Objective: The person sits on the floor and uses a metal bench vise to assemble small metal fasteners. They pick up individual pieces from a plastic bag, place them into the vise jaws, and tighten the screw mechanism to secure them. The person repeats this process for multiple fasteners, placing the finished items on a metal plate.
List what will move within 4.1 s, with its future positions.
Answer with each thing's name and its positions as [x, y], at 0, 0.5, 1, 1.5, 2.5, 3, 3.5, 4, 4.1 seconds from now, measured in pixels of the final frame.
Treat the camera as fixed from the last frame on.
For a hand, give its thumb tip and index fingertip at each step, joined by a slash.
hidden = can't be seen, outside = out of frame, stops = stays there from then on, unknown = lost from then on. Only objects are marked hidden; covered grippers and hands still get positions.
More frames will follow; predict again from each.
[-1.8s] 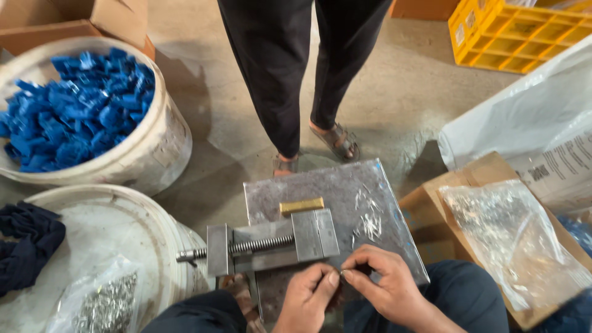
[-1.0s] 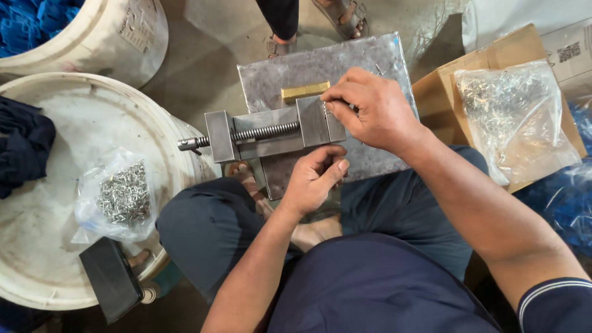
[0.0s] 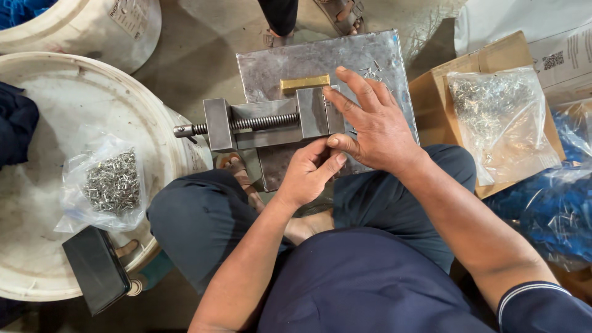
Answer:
steel vise screw with handle: [235, 125] [235, 125] [225, 125] [222, 127] [235, 124] stops
small metal pin: hidden hidden [358, 134] [356, 133] [341, 150] [329, 89] stops
left hand: [342, 158]/[345, 150] [340, 164]/[339, 153] [185, 123]/[190, 121] [181, 135]/[172, 125] [337, 148]/[339, 163] [161, 135]/[156, 128] [173, 117]/[173, 109] [190, 123]/[172, 105] [188, 123]/[174, 111]
right hand: [324, 143]/[328, 91] [337, 138]/[340, 87] [373, 139]/[372, 131] [368, 142]/[367, 137] [348, 154]/[346, 149] [337, 92]/[340, 86] [331, 93]/[333, 86] [342, 93]/[339, 85] [354, 100]/[352, 91]

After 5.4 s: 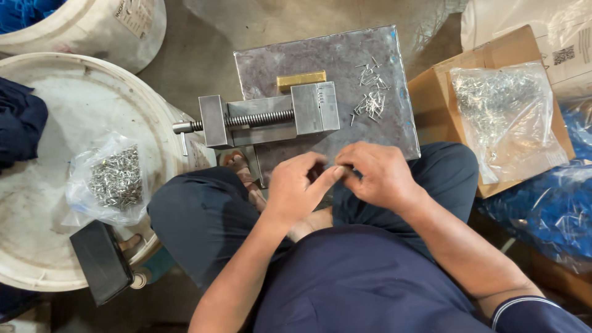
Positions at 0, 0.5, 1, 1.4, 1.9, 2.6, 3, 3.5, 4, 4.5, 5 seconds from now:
small metal pin: [340, 167] [326, 160] [320, 88] [319, 90] [317, 88] [319, 91] [319, 92] [319, 91] hidden hidden hidden
small metal pin: hidden hidden hidden hidden hidden hidden hidden hidden [361, 123] [354, 115] [348, 143]
left hand: [335, 171]/[324, 166] [309, 172]/[307, 169] [171, 128]/[169, 124] [172, 138]/[157, 122] [185, 123]/[176, 110] [180, 118]/[188, 117] [178, 117]/[192, 120] [175, 116]/[188, 121] [248, 168]/[243, 170] [345, 164]/[339, 154] [350, 149]/[344, 147]
right hand: [342, 170]/[343, 161] [337, 154]/[338, 149] [327, 89]/[328, 82] [327, 92]/[327, 85] [325, 92]/[321, 84] [331, 97]/[322, 88] [331, 96]/[322, 88] [334, 97]/[325, 88] [367, 128]/[367, 120] [354, 123]/[355, 112] [354, 142]/[357, 138]

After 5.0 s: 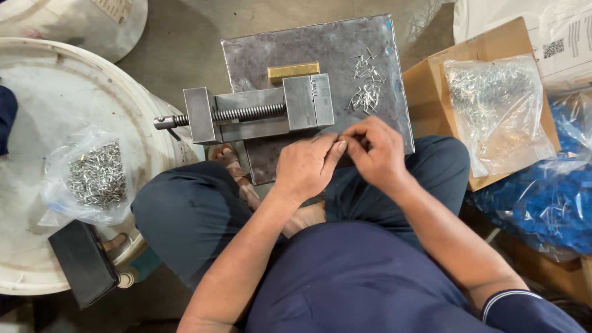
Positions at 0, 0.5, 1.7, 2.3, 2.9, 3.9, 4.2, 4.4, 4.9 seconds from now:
small metal pin: [340, 138] [329, 143] hidden hidden hidden hidden hidden hidden hidden
small metal pin: hidden hidden hidden hidden [346, 127] [336, 135] [320, 95] [317, 96] [317, 89]
left hand: [343, 145]/[337, 142] [328, 145]/[333, 154] [334, 152]/[332, 143] [332, 154]/[329, 148] [333, 153]/[331, 147] [333, 153]/[334, 151] stops
right hand: [347, 137]/[349, 133] [336, 144]/[338, 135] [347, 90]/[343, 80] [365, 123]/[365, 118] [354, 132]/[354, 125] [341, 132]/[345, 128] [328, 95]/[333, 90] [325, 96]/[330, 90] [323, 89]/[329, 86]

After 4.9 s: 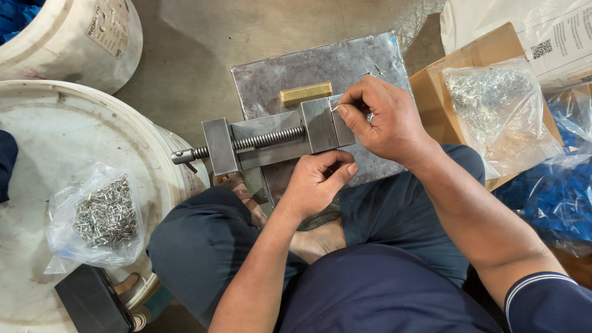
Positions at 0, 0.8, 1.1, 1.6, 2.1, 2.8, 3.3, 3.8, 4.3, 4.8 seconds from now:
small metal pin: hidden hidden hidden hidden hidden hidden [362, 142] [359, 164] [355, 164] [337, 105]
right hand: [341, 108]/[347, 105] [340, 105]/[346, 102] [340, 106]/[345, 102] [382, 114]/[383, 107] [368, 138]/[369, 133] [367, 144]/[366, 141] [371, 150]/[370, 143] [365, 161]/[365, 159] [361, 167]/[361, 161] [345, 106]/[349, 100]

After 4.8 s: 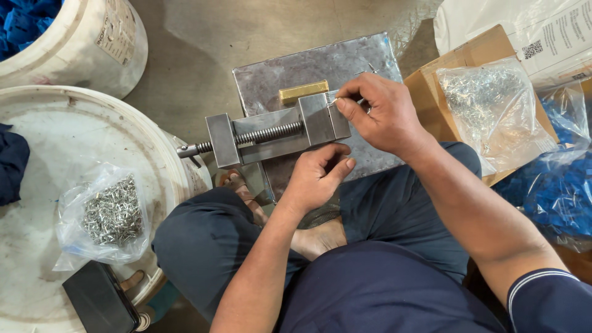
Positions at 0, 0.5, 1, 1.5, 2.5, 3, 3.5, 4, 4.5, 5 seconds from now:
small metal pin: hidden hidden [369, 124] [374, 123] [347, 137] [334, 101] hidden hidden hidden hidden
small metal pin: hidden hidden hidden hidden hidden hidden hidden [376, 121] [360, 163] [353, 135]
right hand: [339, 103]/[343, 97] [345, 104]/[344, 94] [373, 127]/[376, 119] [370, 130]/[375, 119] [355, 133]/[358, 127] [340, 100]/[343, 94] [368, 105]/[367, 97] [376, 124]/[380, 118] [369, 160]/[365, 161] [361, 135]/[364, 131]

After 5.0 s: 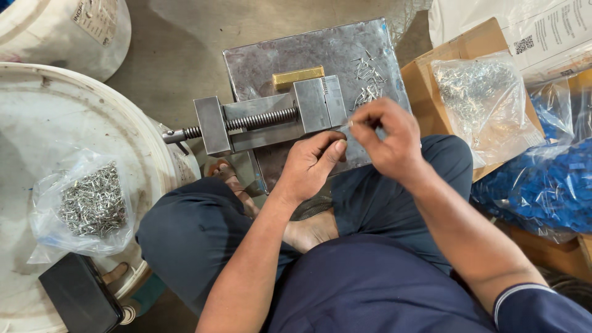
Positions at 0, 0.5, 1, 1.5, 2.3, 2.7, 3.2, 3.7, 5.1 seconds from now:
small metal pin: [345, 125] [328, 94] hidden hidden hidden hidden hidden hidden hidden
small metal pin: hidden hidden hidden [352, 112] [346, 145] [344, 109] [330, 94] [329, 93] hidden
right hand: [353, 126]/[357, 121] [335, 95]/[337, 89] [363, 94]/[364, 84] [355, 121]/[355, 112] [355, 145]/[353, 144] [355, 111]/[358, 106] [336, 96]/[338, 89] [337, 96]/[337, 88] [364, 128]/[361, 119]

